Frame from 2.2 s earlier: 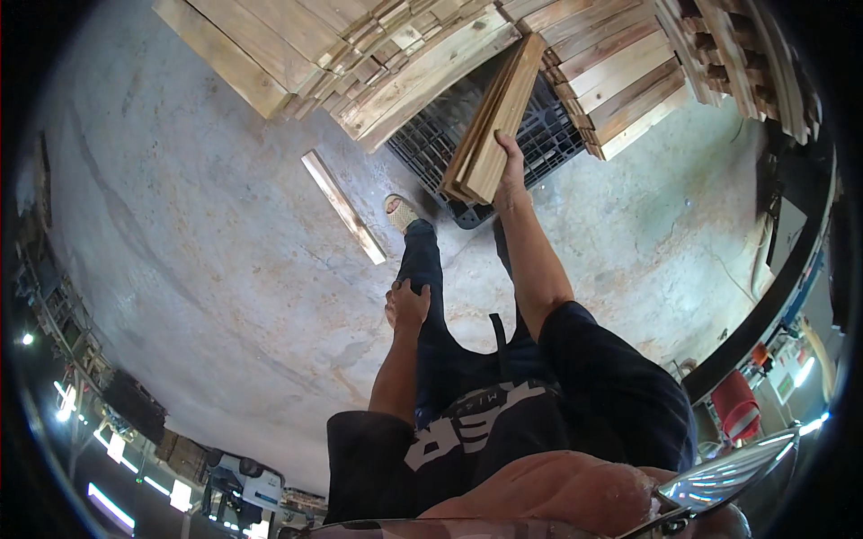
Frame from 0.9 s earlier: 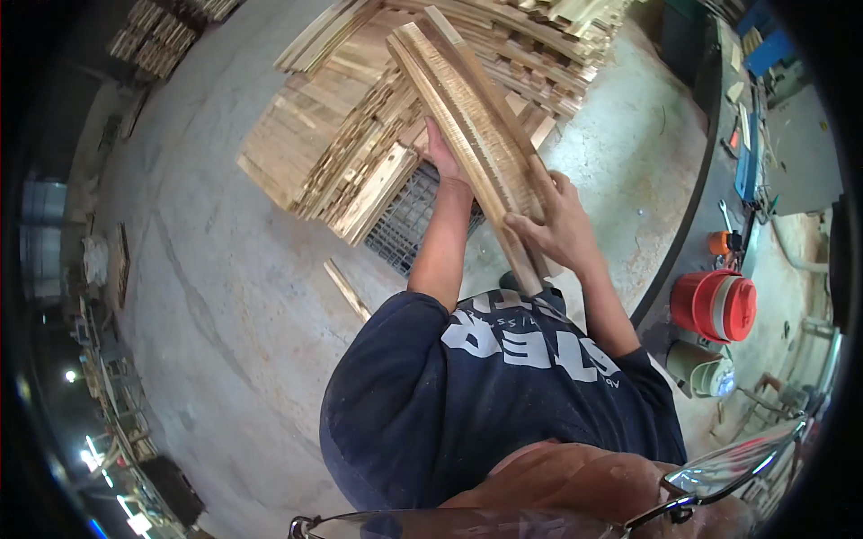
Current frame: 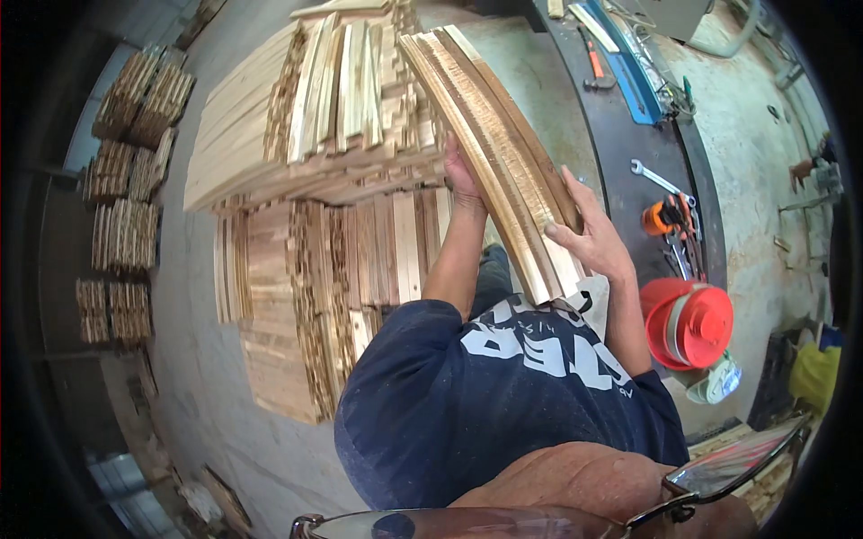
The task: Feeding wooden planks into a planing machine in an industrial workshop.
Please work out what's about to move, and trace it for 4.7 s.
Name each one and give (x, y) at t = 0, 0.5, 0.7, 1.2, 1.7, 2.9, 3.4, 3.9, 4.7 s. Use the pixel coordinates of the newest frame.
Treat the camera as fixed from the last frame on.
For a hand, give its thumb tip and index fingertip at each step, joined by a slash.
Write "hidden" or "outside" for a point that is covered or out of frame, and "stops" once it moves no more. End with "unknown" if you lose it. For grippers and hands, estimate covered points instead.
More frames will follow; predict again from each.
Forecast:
bundle of wooden planks: (502, 162) (488, 39) (482, 21) outside outside outside outside outside outside
left hand: (448, 135)/(480, 115) (437, 12)/(470, 19) (426, 6)/(455, 15) outside outside unknown
right hand: (547, 227)/(564, 169) (508, 49)/(492, 61) (509, 18)/(485, 31) outside outside outside outside outside outside

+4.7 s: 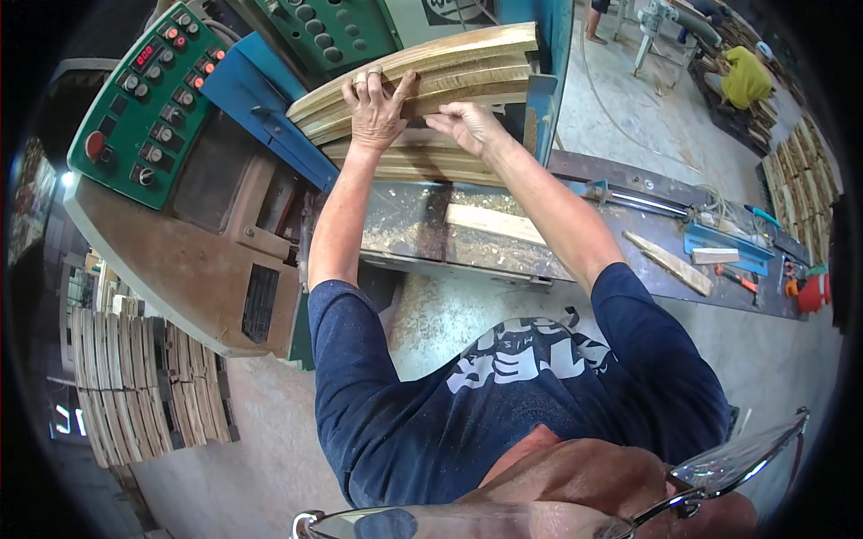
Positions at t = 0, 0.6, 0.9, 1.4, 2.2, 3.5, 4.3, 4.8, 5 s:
bundle of wooden planks: (418, 81) (423, 123) (423, 123) (423, 123) (423, 123) hidden hidden hidden hidden
left hand: (405, 111)/(412, 70) (404, 131)/(364, 123) (388, 106)/(367, 136) (468, 279)/(456, 267) (669, 446)/(662, 451) (767, 432)/(764, 437) (789, 434)/(789, 435) (774, 449)/(770, 454) (780, 440)/(775, 444)
right hand: (441, 104)/(435, 98) (513, 210)/(498, 207) (571, 251)/(557, 245) (571, 291)/(558, 292) (658, 444)/(633, 453) (755, 420)/(752, 429) (775, 420)/(773, 424) (763, 431)/(759, 436) (764, 429)/(760, 434)

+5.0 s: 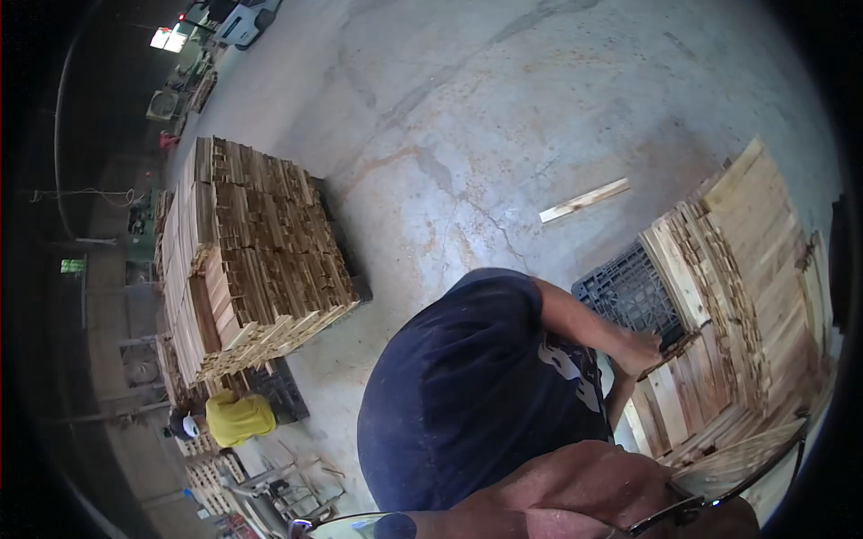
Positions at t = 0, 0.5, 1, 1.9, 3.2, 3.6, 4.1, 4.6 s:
bundle of wooden planks: (674, 276) (674, 276) (674, 276) (648, 262) (666, 371) (639, 455) outside outside
left hand: (641, 372)/(647, 368) (584, 281)/(591, 268) (580, 234)/(594, 220) (584, 224)/(589, 214) (697, 333)/(676, 365) (698, 449)/(669, 486) outside outside
right hand: (615, 350)/(623, 344) (622, 320)/(636, 318) (641, 268)/(632, 279) (659, 270)/(657, 273) (640, 408)/(647, 369) (592, 476)/(625, 447) outside/(568, 538) outside

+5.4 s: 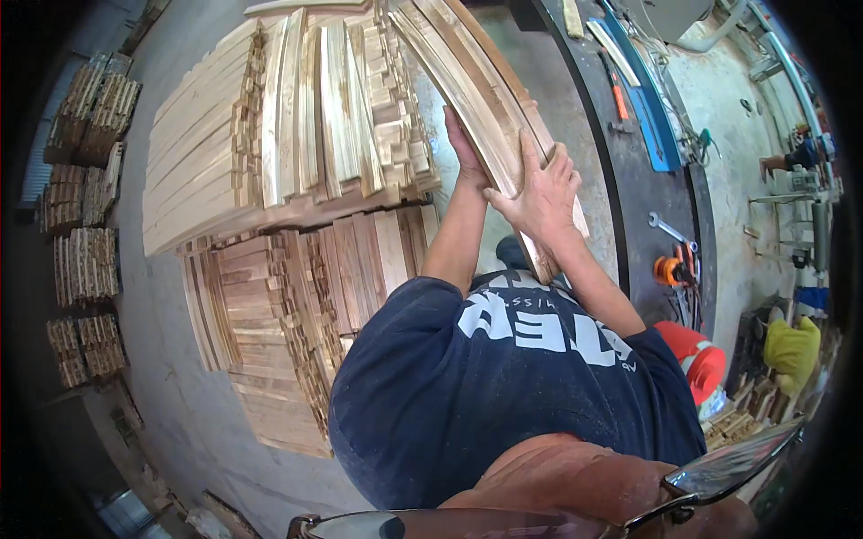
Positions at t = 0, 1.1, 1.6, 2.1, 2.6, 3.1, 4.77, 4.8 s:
bundle of wooden planks: (492, 128) outside outside outside outside outside outside outside
left hand: (441, 109)/(508, 86) outside outside outside outside outside outside outside
right hand: (496, 196)/(531, 132) outside outside outside outside outside outside outside

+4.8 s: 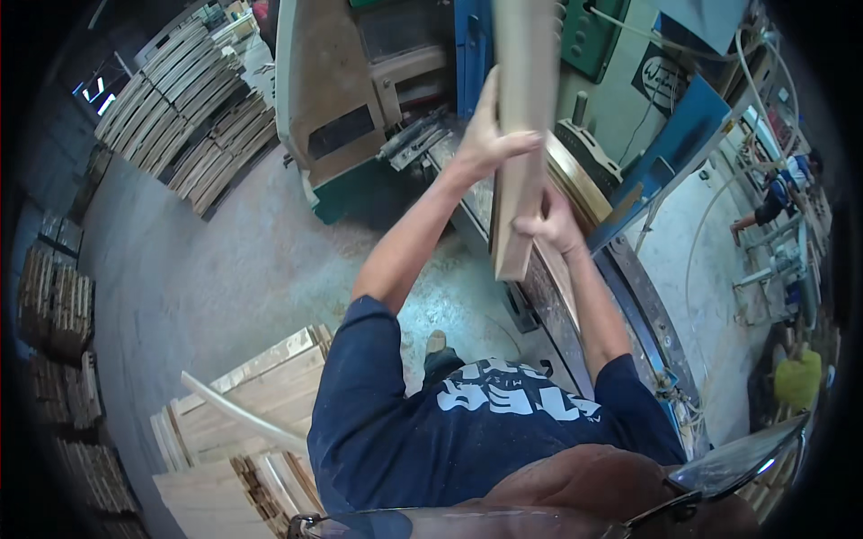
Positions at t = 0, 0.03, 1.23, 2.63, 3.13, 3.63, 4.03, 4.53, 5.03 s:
bundle of wooden planks: (523, 128) (538, 114) (592, 79) (560, 153) (560, 153) (560, 153) hidden hidden hidden
left hand: (529, 150)/(506, 88) (547, 136)/(514, 61) (581, 90)/(610, 84) (454, 379)/(451, 367) (446, 491)/(441, 483) outside outside unknown
right hand: (514, 233)/(524, 171) (521, 210)/(530, 157) (604, 131)/(602, 131) (564, 169)/(565, 157) (444, 371)/(436, 356) outside outside outside unknown

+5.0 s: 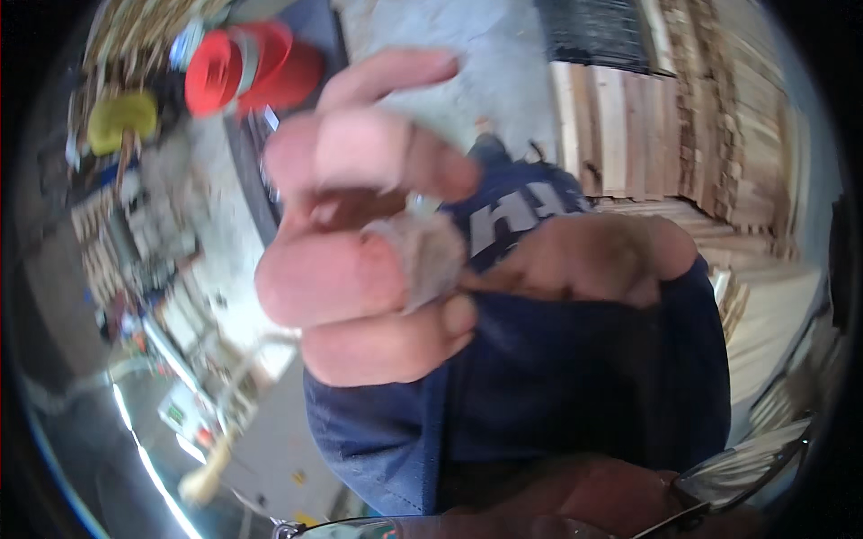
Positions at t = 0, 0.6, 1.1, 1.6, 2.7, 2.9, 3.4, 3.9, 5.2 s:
left hand: (484, 319)/(466, 340) (392, 446)/(361, 431) (376, 449)/(354, 434) unknown
right hand: (505, 369)/(491, 360) (501, 429)/(488, 435) (568, 418)/(540, 429) (582, 421)/(547, 436) (651, 341)/(598, 377) (678, 320)/(606, 368) (534, 72)/(501, 57) unknown

